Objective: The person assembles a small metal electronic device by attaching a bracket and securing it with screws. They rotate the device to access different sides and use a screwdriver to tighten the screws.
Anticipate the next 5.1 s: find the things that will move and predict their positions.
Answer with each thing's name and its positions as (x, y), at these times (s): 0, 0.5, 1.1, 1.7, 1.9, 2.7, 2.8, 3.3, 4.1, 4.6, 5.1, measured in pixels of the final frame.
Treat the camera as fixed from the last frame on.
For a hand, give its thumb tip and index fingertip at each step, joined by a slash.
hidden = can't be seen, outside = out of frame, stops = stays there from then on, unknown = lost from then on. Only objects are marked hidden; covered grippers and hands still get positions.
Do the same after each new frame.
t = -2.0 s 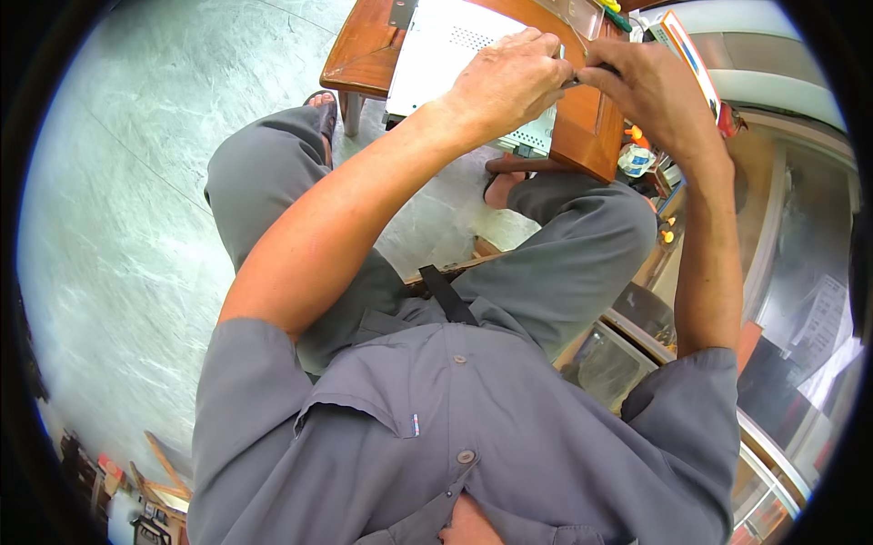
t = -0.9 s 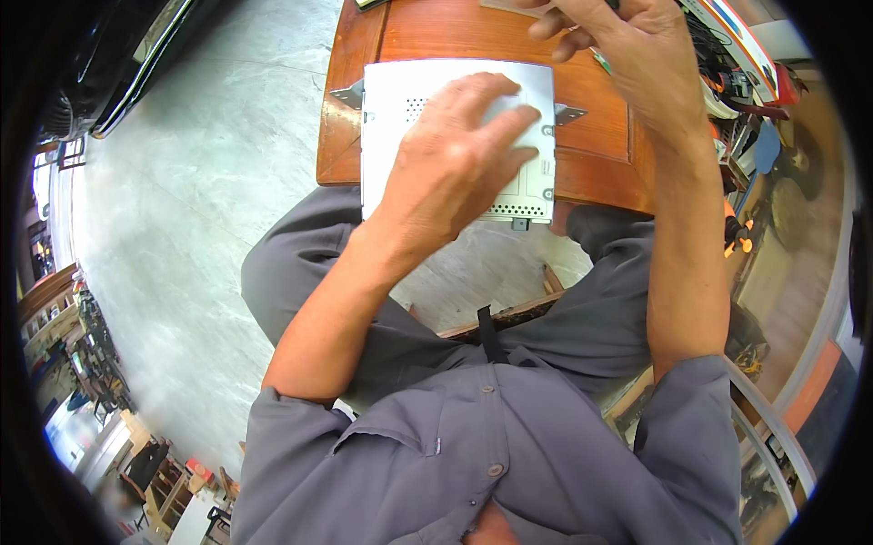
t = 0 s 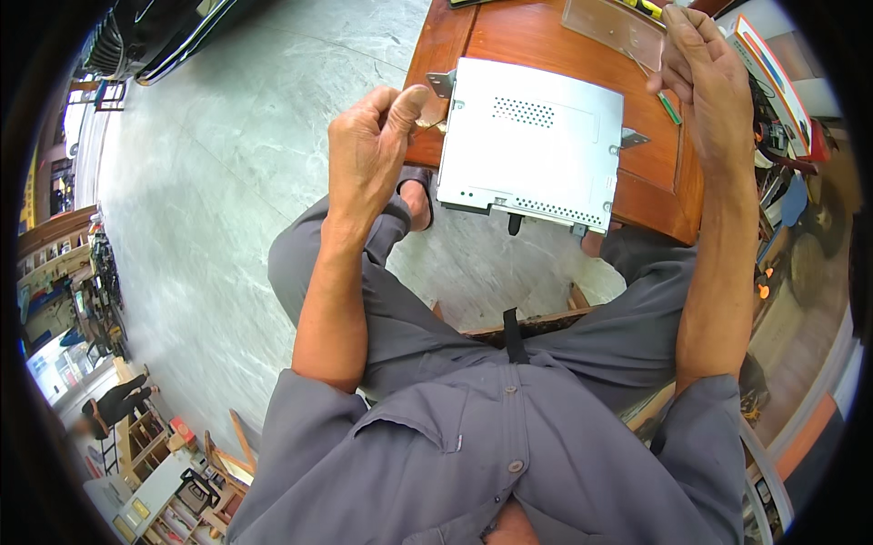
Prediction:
silver metal car stereo unit with brackets: (531, 143) (528, 143) (569, 174) (560, 179) (565, 179) (558, 153) (553, 143) (549, 136) (587, 89) (572, 98) (564, 101)
small black screwdriver: (634, 47) (614, 47) (625, 66) hidden hidden hidden (643, 21) (644, 20) (696, 19) hidden hidden
left hand: (424, 93)/(413, 123) (428, 148)/(444, 169) (528, 186)/(527, 206) (542, 189)/(540, 198) (543, 187)/(538, 193) (533, 220)/(517, 189) (532, 217)/(511, 176) (524, 201)/(502, 153) (560, 90)/(539, 72) (548, 92)/(528, 78) (526, 62)/(526, 79)
right hand: (678, 10)/(659, 9) (613, 63)/(618, 63) (611, 69)/(617, 74) (588, 71)/(606, 82) (594, 65)/(611, 79) (628, 31)/(617, 46) (641, 26)/(615, 36) (637, 33)/(613, 44) (687, 27)/(663, 20) (673, 29)/(648, 27) (655, 26)/(633, 27)

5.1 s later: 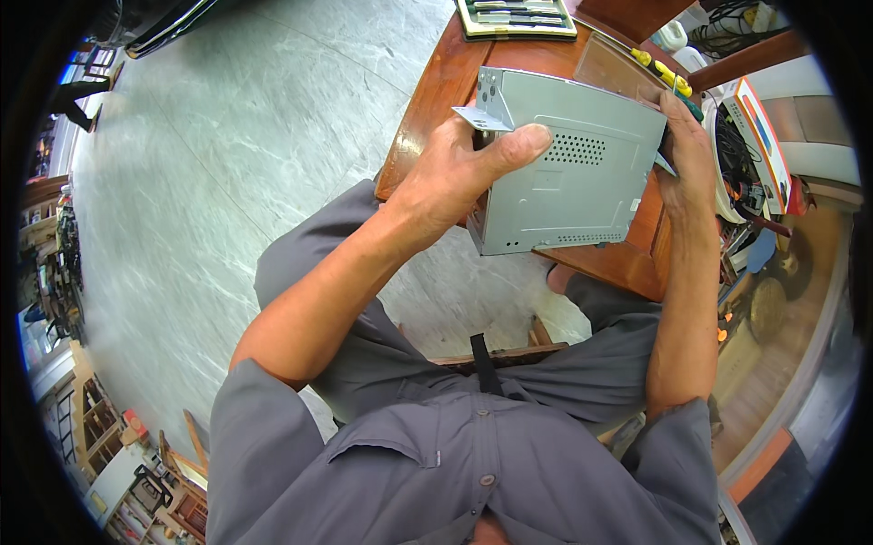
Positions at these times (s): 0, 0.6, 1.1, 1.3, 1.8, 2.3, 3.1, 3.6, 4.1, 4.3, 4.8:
silver metal car stereo unit with brackets: (566, 163) (562, 158) (565, 163) (567, 166) (576, 194) (571, 193) (583, 190) (597, 194) (596, 200) (592, 202) (589, 204)
small black screwdriver: hidden hidden hidden hidden (658, 122) (653, 123) hidden hidden (600, 70) (587, 69) (578, 66)
left hand: (552, 137)/(534, 136) (510, 113)/(521, 100) (529, 131)/(545, 96) (567, 149)/(511, 56) (573, 183)/(564, 82) (579, 165)/(539, 94) (578, 142)/(552, 72) (584, 167)/(574, 74) (565, 171)/(584, 83) (563, 178)/(585, 86) (555, 185)/(583, 91)
right hand: (666, 95)/(643, 91) (662, 92)/(640, 90) (665, 92)/(644, 89) (666, 90)/(645, 88) (670, 88)/(646, 85) (664, 84)/(638, 81) (614, 84)/(600, 95) (598, 83)/(586, 85) (586, 79)/(573, 84) (584, 80)/(568, 85) (578, 80)/(567, 82)

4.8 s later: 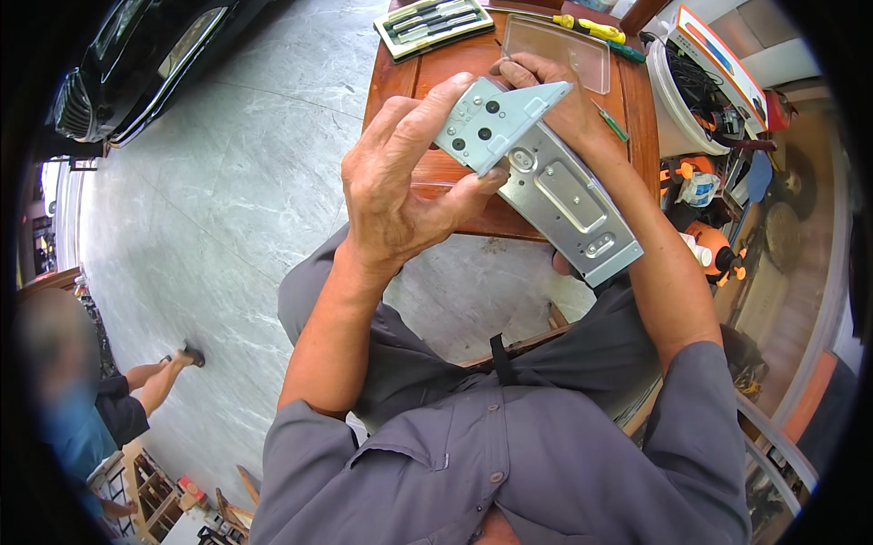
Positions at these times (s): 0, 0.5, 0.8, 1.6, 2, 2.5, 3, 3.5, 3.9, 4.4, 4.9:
silver metal car stereo unit with brackets: (542, 177) (532, 177) (531, 177) (527, 173) (542, 177) (555, 180) (558, 179) (528, 168) (516, 169) (497, 173) (480, 171)
left hand: (490, 169)/(470, 77) (491, 164)/(459, 77) (489, 162)/(456, 75) (487, 161)/(451, 75) (503, 186)/(466, 80) (522, 206)/(485, 81) (525, 218)/(478, 87) (484, 164)/(455, 77) (469, 147)/(439, 78) (457, 133)/(427, 93) (422, 142)/(419, 131)

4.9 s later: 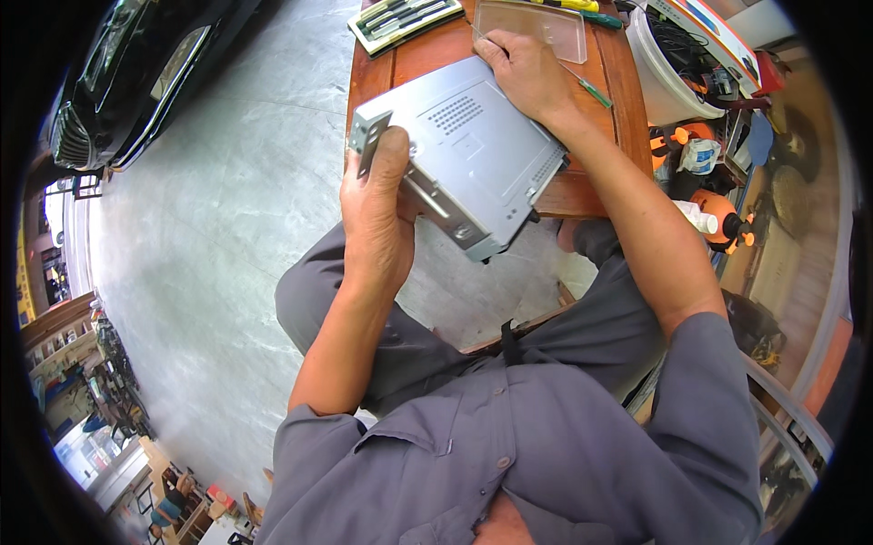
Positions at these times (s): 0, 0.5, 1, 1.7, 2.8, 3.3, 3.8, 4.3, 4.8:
silver metal car stereo unit with brackets: (464, 153) (451, 131) (450, 127) (425, 204) (465, 180) (452, 156) (459, 146) (463, 141) (462, 129)
small black screwdriver: (480, 34) (518, 13) (531, 38) (466, 120) (488, 97) (477, 98) (483, 89) (489, 86) (500, 67)
left hand: (394, 129)/(398, 120) (348, 129)/(387, 115) (307, 132)/(387, 101) (441, 125)/(465, 140) (371, 97)/(464, 103) (369, 93)/(455, 89) (416, 89)/(449, 95) (413, 87)/(453, 85) (410, 89)/(450, 82)
right hand: (479, 40)/(485, 49) (495, 12)/(493, 9) (547, 23)/(527, 45) (467, 147)/(474, 160) (483, 124)/(487, 138) (477, 120)/(476, 118) (480, 107)/(478, 111) (487, 100)/(481, 107) (493, 96)/(468, 92)

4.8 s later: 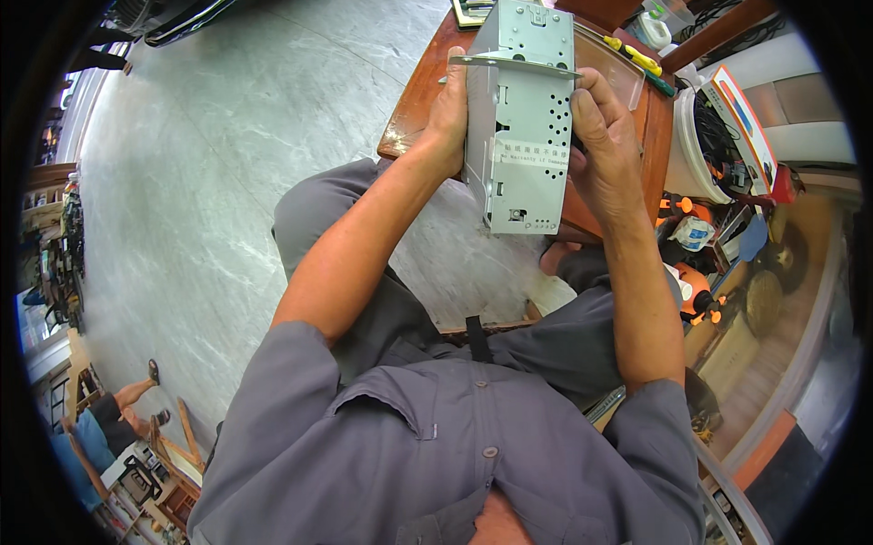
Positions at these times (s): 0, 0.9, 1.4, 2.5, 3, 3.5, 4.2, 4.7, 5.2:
silver metal car stereo unit with brackets: (521, 117) (525, 88) (544, 72) (520, 101) (541, 111) (552, 117) (519, 52) (503, 81) (466, 99)
small black screwdriver: (589, 77) (606, 66) (648, 63) hidden hidden hidden hidden hidden (565, 149)
left hand: (483, 69)/(517, 79) (436, 46)/(505, 61) (456, 35)/(485, 36) (457, 92)/(449, 103) (496, 124)/(479, 105) (513, 146)/(491, 108) (426, 34)/(473, 47) (394, 45)/(464, 50) (428, 52)/(465, 48)
right hand: (576, 94)/(552, 85) (609, 76)/(592, 62) (649, 84)/(638, 46) (594, 79)/(565, 86) (600, 74)/(559, 85) (589, 85)/(551, 84) (616, 75)/(611, 52) (512, 169)/(582, 64) (467, 222)/(554, 77)

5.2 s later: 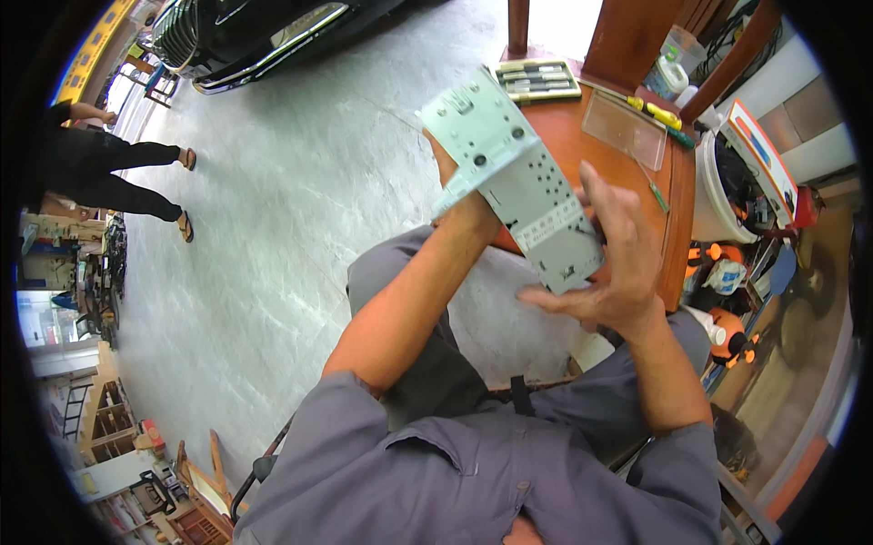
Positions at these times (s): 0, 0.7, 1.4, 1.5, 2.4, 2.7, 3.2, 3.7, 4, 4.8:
silver metal car stereo unit with brackets: (511, 180) (491, 192) (483, 176) (485, 174) (470, 171) (467, 168) (467, 151) (517, 138) (530, 147) (565, 162)
small black screwdriver: (595, 225) (573, 219) (588, 218) (590, 215) (574, 217) (587, 227) (589, 213) (605, 197) (611, 191) (640, 157)
left hand: (475, 132)/(507, 127) (456, 138)/(484, 118) (462, 133)/(493, 125) (467, 137)/(498, 129) (529, 156)/(558, 173) (500, 143)/(536, 154) (494, 141)/(530, 153) (524, 142)/(557, 160) (534, 140)/(565, 152) (533, 150)/(556, 185)
right hand: (515, 290)/(583, 166) (525, 273)/(553, 187) (520, 267)/(560, 175) (520, 266)/(563, 171) (509, 271)/(540, 166) (526, 269)/(556, 165) (547, 222)/(553, 168) (559, 199)/(573, 150) (565, 197)/(583, 145) (602, 146)/(626, 96)

